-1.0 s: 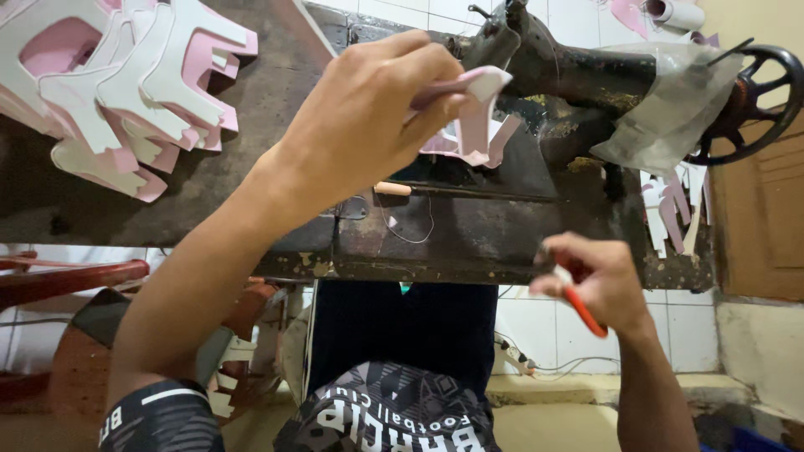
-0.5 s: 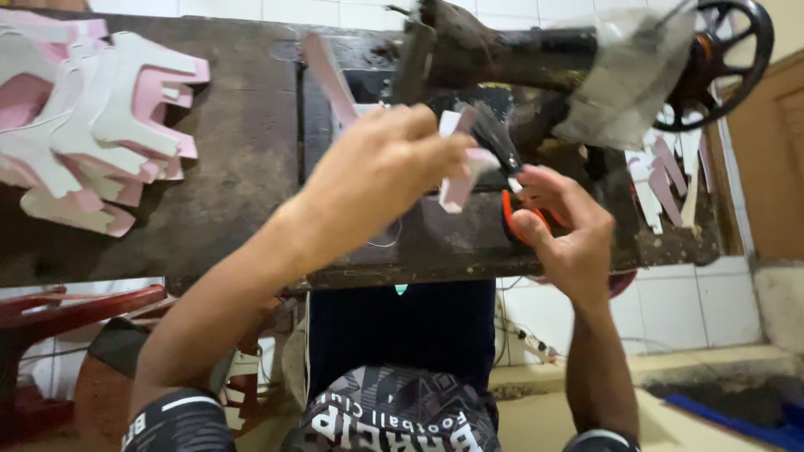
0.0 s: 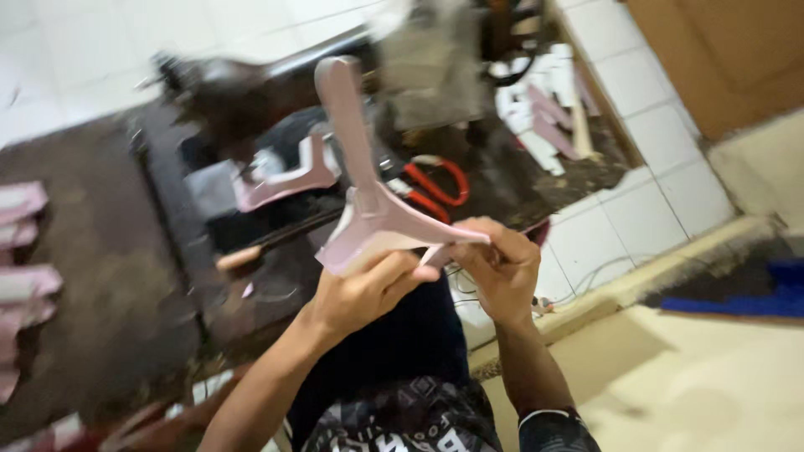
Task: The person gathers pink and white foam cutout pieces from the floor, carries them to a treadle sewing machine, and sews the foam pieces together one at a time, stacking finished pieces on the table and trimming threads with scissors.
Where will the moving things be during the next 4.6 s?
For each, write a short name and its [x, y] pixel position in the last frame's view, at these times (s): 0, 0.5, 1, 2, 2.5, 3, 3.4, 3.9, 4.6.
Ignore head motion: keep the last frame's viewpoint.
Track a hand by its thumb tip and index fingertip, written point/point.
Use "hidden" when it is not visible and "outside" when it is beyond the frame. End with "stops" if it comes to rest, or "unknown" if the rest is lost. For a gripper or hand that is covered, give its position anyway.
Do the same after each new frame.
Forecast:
pink and white foam piece with long strap: [372, 226] [629, 128] [559, 32] [505, 121] [504, 107] [500, 111] [507, 94] [492, 96] [565, 32]
flat beige stick: [582, 126] [582, 126] [582, 126] [582, 126] [577, 119] [608, 127] [604, 89] [500, 15] [517, 22]
left hand: [433, 274]/[410, 265] [488, 204]/[493, 183] [480, 159]/[486, 135] [507, 153]/[492, 140] [496, 140]/[485, 139] [496, 134]/[486, 122] [500, 130]/[496, 121] [487, 135]/[478, 130] [512, 132]/[502, 117]
right hand: [465, 241]/[468, 226] [654, 197]/[658, 179] [598, 76]/[598, 56] [517, 165]/[523, 150] [570, 140]/[583, 129] [624, 138]/[622, 145] [615, 112]/[613, 108] [496, 38]/[504, 12] [578, 60]/[569, 47]

